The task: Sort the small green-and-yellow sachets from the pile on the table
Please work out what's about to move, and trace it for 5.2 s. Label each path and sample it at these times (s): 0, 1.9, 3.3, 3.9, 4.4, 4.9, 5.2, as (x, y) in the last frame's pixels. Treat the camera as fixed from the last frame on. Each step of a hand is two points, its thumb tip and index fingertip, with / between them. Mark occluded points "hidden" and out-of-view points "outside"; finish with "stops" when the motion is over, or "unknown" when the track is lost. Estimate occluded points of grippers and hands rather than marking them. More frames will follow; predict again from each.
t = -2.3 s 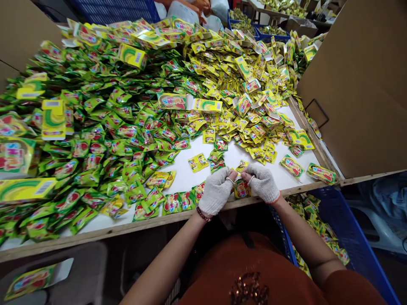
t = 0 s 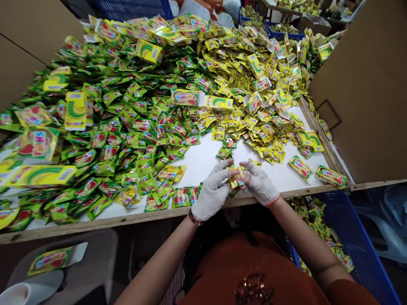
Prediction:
bunch of yellow sachets: (237, 178) (195, 173) (210, 178) (209, 178) (218, 175) (241, 168) (242, 175)
left hand: (234, 180)/(239, 174) (195, 171)/(193, 171) (212, 178)/(212, 181) (212, 178)/(206, 180) (217, 172)/(212, 173) (239, 170)/(233, 167) (246, 178)/(239, 172)
right hand: (239, 178)/(239, 166) (240, 170)/(242, 172) (250, 155)/(246, 154) (211, 177)/(211, 179) (265, 162)/(265, 160) (251, 165)/(256, 170) (247, 174)/(250, 167)

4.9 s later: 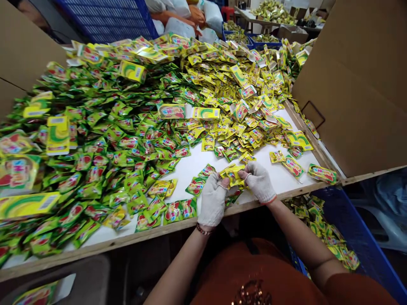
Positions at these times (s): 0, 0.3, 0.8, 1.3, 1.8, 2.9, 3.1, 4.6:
small yellow-green carton with end flap: (207, 113) (207, 113) (207, 113) (207, 113) (207, 113) (207, 113) (207, 113) (234, 184)
bunch of yellow sachets: (233, 175) (234, 182) (238, 182) (244, 181) (256, 175) (247, 169) (252, 169) (261, 186)
left hand: (230, 177)/(225, 174) (237, 184)/(231, 179) (236, 185)/(231, 182) (236, 182)/(233, 189) (226, 149)/(228, 151) (244, 170)/(239, 172) (228, 141)/(229, 138) (247, 196)/(241, 185)
right hand: (242, 171)/(248, 175) (238, 180)/(241, 173) (237, 183)/(242, 179) (243, 180)/(246, 175) (253, 173)/(252, 171) (243, 171)/(244, 163) (247, 169)/(244, 164) (263, 189)/(255, 188)

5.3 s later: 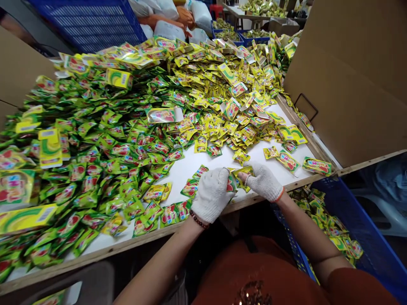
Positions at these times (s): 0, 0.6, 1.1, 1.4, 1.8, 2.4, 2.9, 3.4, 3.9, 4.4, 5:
small yellow-green carton with end flap: (228, 184) (232, 183) (232, 182) (233, 183) (232, 181) (231, 185) (230, 176) hidden hidden hidden hidden
bunch of yellow and green sachets: hidden hidden hidden hidden hidden hidden hidden hidden (203, 169) (199, 170) (187, 161)
small green sachet: hidden hidden hidden hidden hidden hidden (213, 150) (213, 150) (212, 151) (213, 153) (217, 163)
left hand: (228, 186)/(227, 174) (232, 183)/(229, 173) (230, 183)/(229, 169) (232, 186)/(231, 172) (232, 183)/(230, 170) (229, 190)/(231, 175) (230, 187)/(224, 166) (200, 148)/(200, 139) (199, 175)/(204, 167) (201, 165)/(195, 167) (187, 161)/(182, 155)
right hand: (239, 173)/(240, 171) (236, 173)/(237, 172) (242, 175)/(242, 177) (241, 178)/(239, 181) (236, 182)/(231, 184) (232, 190)/(229, 196) (231, 178)/(239, 180) (243, 123)/(243, 120) (216, 163)/(213, 157) (222, 153)/(219, 151) (227, 161)/(217, 164)

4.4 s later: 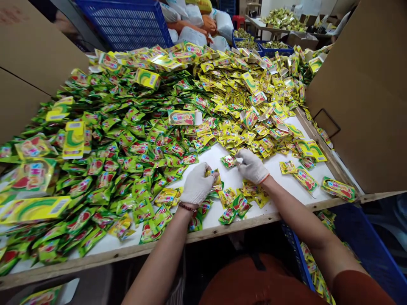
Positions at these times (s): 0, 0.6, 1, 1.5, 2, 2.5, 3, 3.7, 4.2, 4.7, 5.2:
bunch of yellow and green sachets: (214, 177) (202, 167) (203, 168) (183, 161) (223, 173) (228, 183) (235, 173) (245, 166) (242, 192) (240, 192) (232, 187)
small green sachet: (229, 161) (232, 172) (230, 173) hidden hidden hidden hidden hidden hidden hidden hidden
left hand: (216, 173)/(210, 173) (203, 167)/(199, 160) (204, 167)/(203, 161) (181, 165)/(178, 157) (218, 172)/(219, 164) (231, 184)/(228, 172) (231, 170)/(230, 169) (223, 139)/(225, 140) (236, 200)/(241, 176) (244, 194)/(239, 183) (232, 181)/(227, 187)
right hand: (237, 162)/(235, 159) (243, 172)/(232, 173) (206, 148)/(208, 148) (214, 160)/(213, 161) (234, 177)/(234, 179) (235, 182)/(240, 185) (240, 171)/(240, 174) (246, 163)/(243, 156) (243, 195)/(238, 191) (247, 196)/(243, 192) (259, 185)/(256, 180)

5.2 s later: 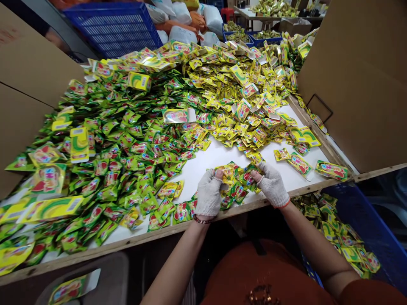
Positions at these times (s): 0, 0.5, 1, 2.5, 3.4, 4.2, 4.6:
bunch of yellow and green sachets: (226, 175) (228, 180) (225, 177) (229, 176) (232, 179) stops
left hand: (224, 169)/(222, 176) (233, 177)/(231, 183) (226, 174)/(223, 178) (233, 177)/(227, 175) (235, 180)/(233, 182) (231, 178)/(232, 183) (231, 178)/(232, 184)
right hand: (251, 171)/(249, 167) (247, 174)/(246, 174) (248, 173)/(247, 171) (241, 181)/(228, 175) (238, 182)/(232, 183) (237, 183)/(232, 179) (236, 183)/(231, 180)

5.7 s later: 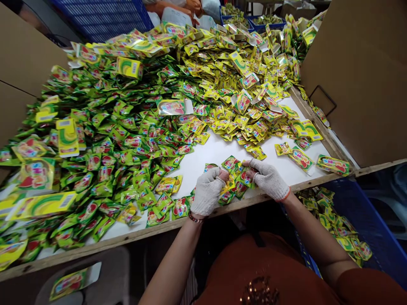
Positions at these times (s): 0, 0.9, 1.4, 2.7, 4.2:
bunch of yellow and green sachets: (228, 180) (237, 183) (237, 184) (231, 183) (229, 178)
small green sachet: (247, 175) (267, 165) stops
left hand: (227, 173)/(226, 180) (233, 176)/(234, 183) (232, 175)/(233, 182) (232, 185)/(231, 188) (228, 175)/(226, 174)
right hand: (247, 172)/(240, 164) (237, 183)/(238, 186) (238, 184)/(240, 188) (238, 180)/(238, 186) (235, 174)/(239, 182)

